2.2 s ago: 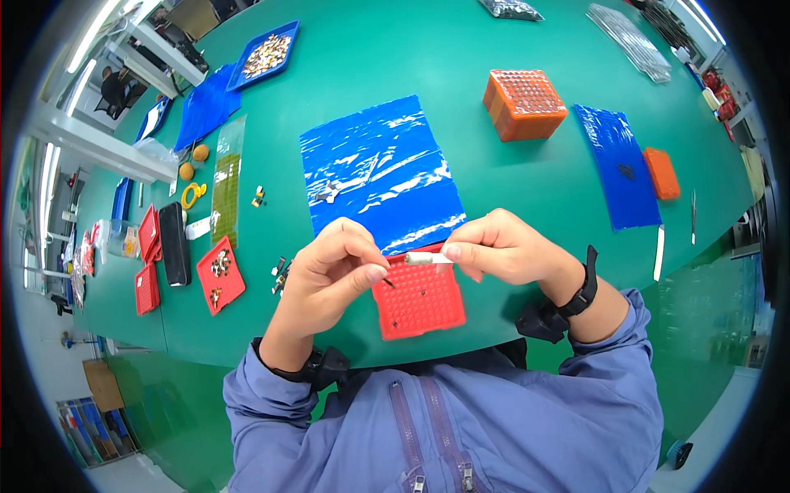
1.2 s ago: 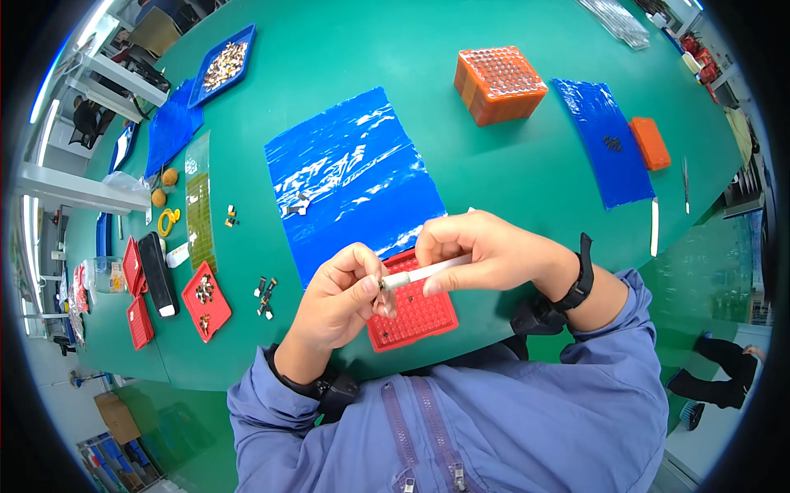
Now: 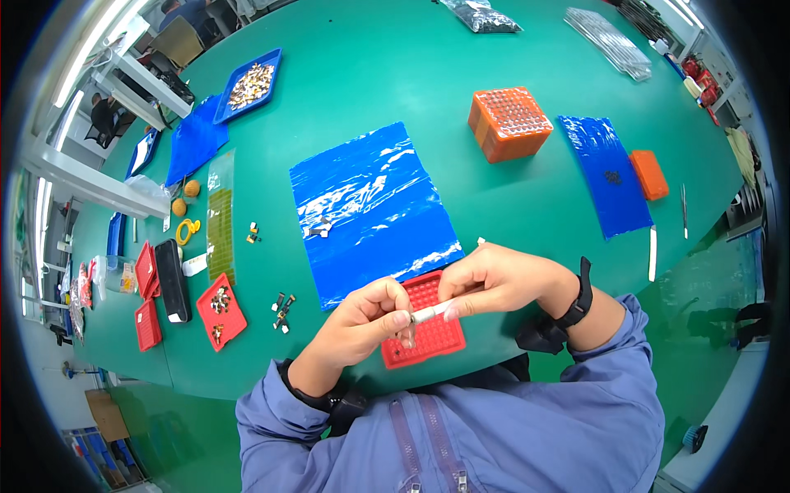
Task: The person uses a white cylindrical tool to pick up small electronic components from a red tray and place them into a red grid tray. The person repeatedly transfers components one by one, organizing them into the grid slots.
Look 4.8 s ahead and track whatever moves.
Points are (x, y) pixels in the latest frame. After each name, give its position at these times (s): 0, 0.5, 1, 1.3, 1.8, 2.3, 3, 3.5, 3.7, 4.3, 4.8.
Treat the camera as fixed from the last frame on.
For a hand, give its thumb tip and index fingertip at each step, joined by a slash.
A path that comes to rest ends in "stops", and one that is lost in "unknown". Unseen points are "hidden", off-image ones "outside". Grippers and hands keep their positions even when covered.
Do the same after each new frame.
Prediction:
white cylindrical tool: (434, 311) (422, 276) (424, 236) (435, 233) (437, 236) (433, 242) (431, 248) (438, 284) (437, 292) (439, 305) (441, 308)
small flex-cable component: (411, 324) (396, 327) (377, 315) (376, 326) (375, 335) (320, 232) hidden hidden hidden hidden hidden
small flex-cable component: hidden hidden hidden hidden hidden hidden (284, 307) (363, 305) (416, 307) (417, 313) (420, 316)
left hand: (401, 313)/(403, 315) (392, 319)/(391, 312) (372, 319)/(370, 316) (364, 343)/(374, 333) (360, 354)/(370, 343) (315, 243)/(309, 240) (281, 311)/(273, 304) (352, 313)/(356, 303) (409, 320)/(411, 312) stops
right hand: (448, 320)/(455, 310) (437, 288)/(439, 281) (438, 251)/(439, 250) (445, 246)/(447, 250) (448, 246)/(452, 252) (446, 251)/(450, 257) (443, 258)/(450, 260) (446, 290)/(441, 291) (449, 288)/(459, 303) (452, 299)/(451, 304) (450, 302)/(453, 307)

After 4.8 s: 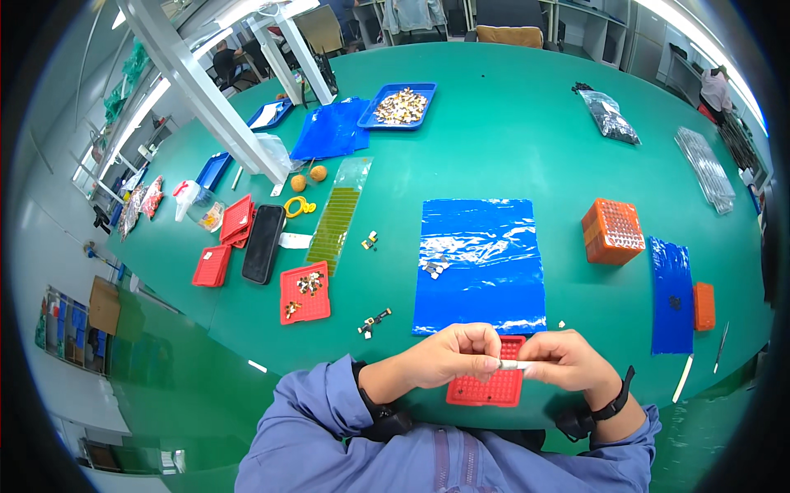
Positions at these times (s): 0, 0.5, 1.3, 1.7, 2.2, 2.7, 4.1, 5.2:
white cylindrical tool: (515, 365) (511, 366) (507, 375) (522, 347) (525, 343) (525, 342) (525, 343) (504, 378)
small flex-cable component: (499, 365) (497, 368) (492, 375) (490, 374) (489, 376) (426, 272) hidden hidden
left hand: (493, 362)/(492, 358) (490, 368)/(491, 361) (489, 374)/(488, 371) (481, 379)/(485, 370) (477, 382)/(483, 375) (417, 274)/(414, 270) (363, 309)/(361, 300) (482, 382)/(486, 375)
right hand: (525, 362)/(524, 368) (524, 365)/(520, 367) (518, 376)/(518, 376) (528, 357)/(535, 352) (527, 351)/(536, 348) (527, 350)/(534, 347) (523, 354)/(528, 348) (515, 369)/(519, 380)

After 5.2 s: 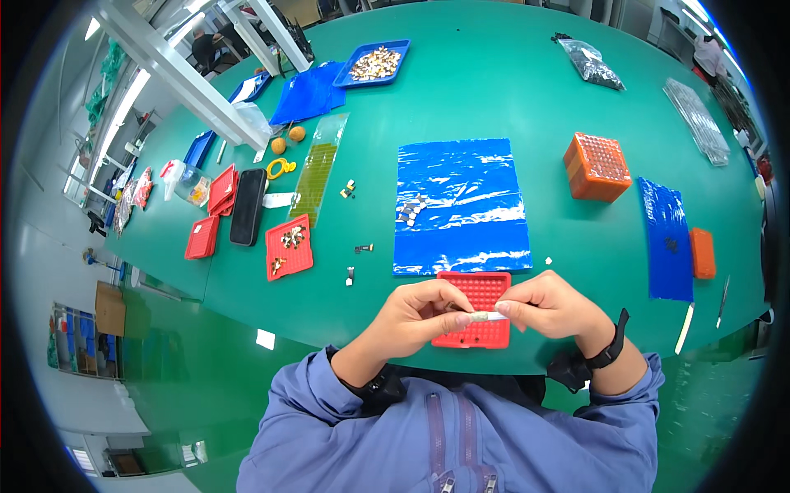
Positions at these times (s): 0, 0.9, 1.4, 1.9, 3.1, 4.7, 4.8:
white cylindrical tool: (489, 317) (495, 312) (488, 315) (487, 316) (504, 285) stops
left hand: (465, 320)/(468, 312) (462, 313)/(460, 309) (463, 312)/(461, 308) (460, 313)/(458, 308) (461, 332)/(465, 325) (346, 282)/(339, 271) (348, 286)/(341, 279)
right hand: (500, 307)/(506, 320) (501, 311)/(501, 314) (502, 319)/(505, 315) (503, 313)/(502, 312) (508, 295)/(519, 289) stops

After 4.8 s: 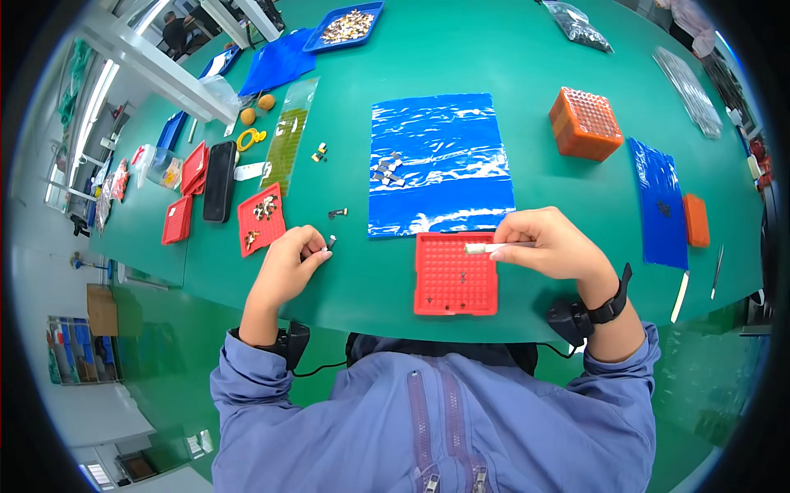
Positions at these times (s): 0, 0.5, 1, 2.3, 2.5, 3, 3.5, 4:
white cylindrical tool: (494, 248) (472, 264) (470, 268) (471, 274) (491, 262) (493, 245) stops
small flex-cable component: (331, 243) (428, 263) (456, 269) (459, 277) (458, 273) (457, 272) (458, 273) (399, 168)
left hand: (324, 255)/(317, 248) (420, 269)/(425, 256) (440, 261)/(440, 258) (446, 269)/(446, 267) (445, 263)/(444, 262) (441, 278)/(441, 272) (427, 276)/(433, 273) (400, 173)/(397, 160)
right hand: (496, 255)/(504, 251) (488, 269)/(495, 271) (488, 260)/(495, 273) (486, 286)/(494, 283) (493, 276)/(500, 261) (491, 258)/(500, 246) stops

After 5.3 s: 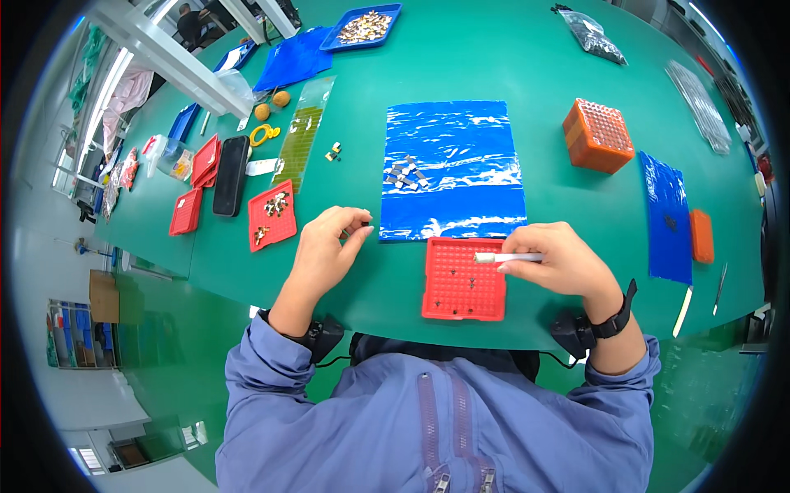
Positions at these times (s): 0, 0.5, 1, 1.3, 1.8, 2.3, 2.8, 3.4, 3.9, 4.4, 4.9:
white cylindrical tool: (506, 258) (508, 255) (509, 255) (507, 258) (510, 255) (514, 245) stops
pile of small electronic components: (276, 205) (276, 205) (276, 205) (276, 205) (276, 205) (276, 205) (279, 205) (283, 208) (288, 207) (351, 237) (351, 237)
small flex-cable component: (365, 223) (368, 190) (369, 189) (356, 164) stops
left hand: (366, 230)/(367, 216) (361, 227)/(352, 186) (361, 195)/(357, 187) (347, 171)/(344, 161) (271, 204)/(264, 194) (261, 228)/(254, 216) (256, 225)/(248, 225) (254, 218)/(251, 215) (248, 214)/(241, 196) (254, 220)/(250, 202) (241, 219)/(232, 201)
right hand: (506, 269)/(512, 259) (505, 266)/(512, 257) (504, 265)/(514, 256) (505, 268)/(512, 259) (507, 265)/(513, 255) (512, 256)/(516, 245) stops

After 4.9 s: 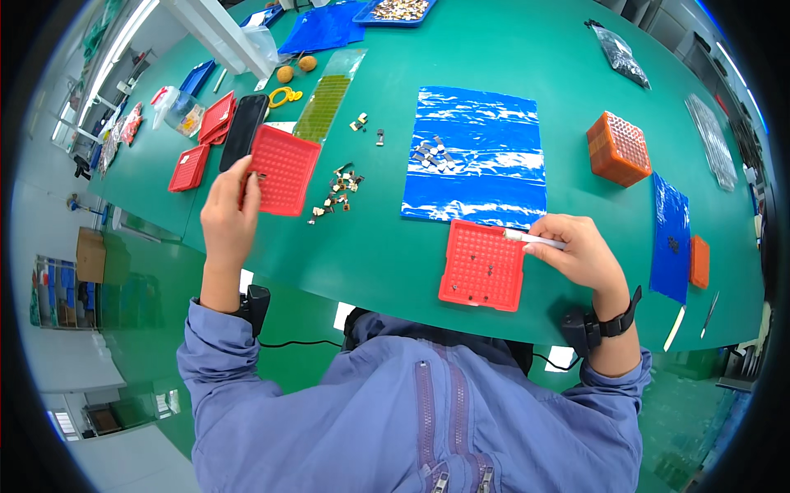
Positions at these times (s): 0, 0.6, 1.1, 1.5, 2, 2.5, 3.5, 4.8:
white cylindrical tool: (533, 239) (531, 237) (531, 241) (531, 242) (529, 243) (529, 249) (513, 254) (512, 258)
small red parts tray: (281, 171) (275, 192) stops
small flex-cable component: hidden hidden hidden hidden (383, 193) (338, 194) (496, 244) (493, 255)
left hand: (252, 178)/(246, 158) (261, 188)/(256, 180) (379, 208)/(352, 163) (368, 211)/(370, 175) (375, 197)/(372, 190) (343, 210)/(330, 203) (490, 238)/(489, 236) (487, 250)/(485, 246)
right hand: (532, 249)/(536, 239) (530, 247)/(533, 238) (528, 250)/(533, 241) (528, 252)/(533, 241) (527, 252)/(534, 243) (526, 259)/(532, 250) (531, 250)/(529, 269) (528, 262)/(531, 262)

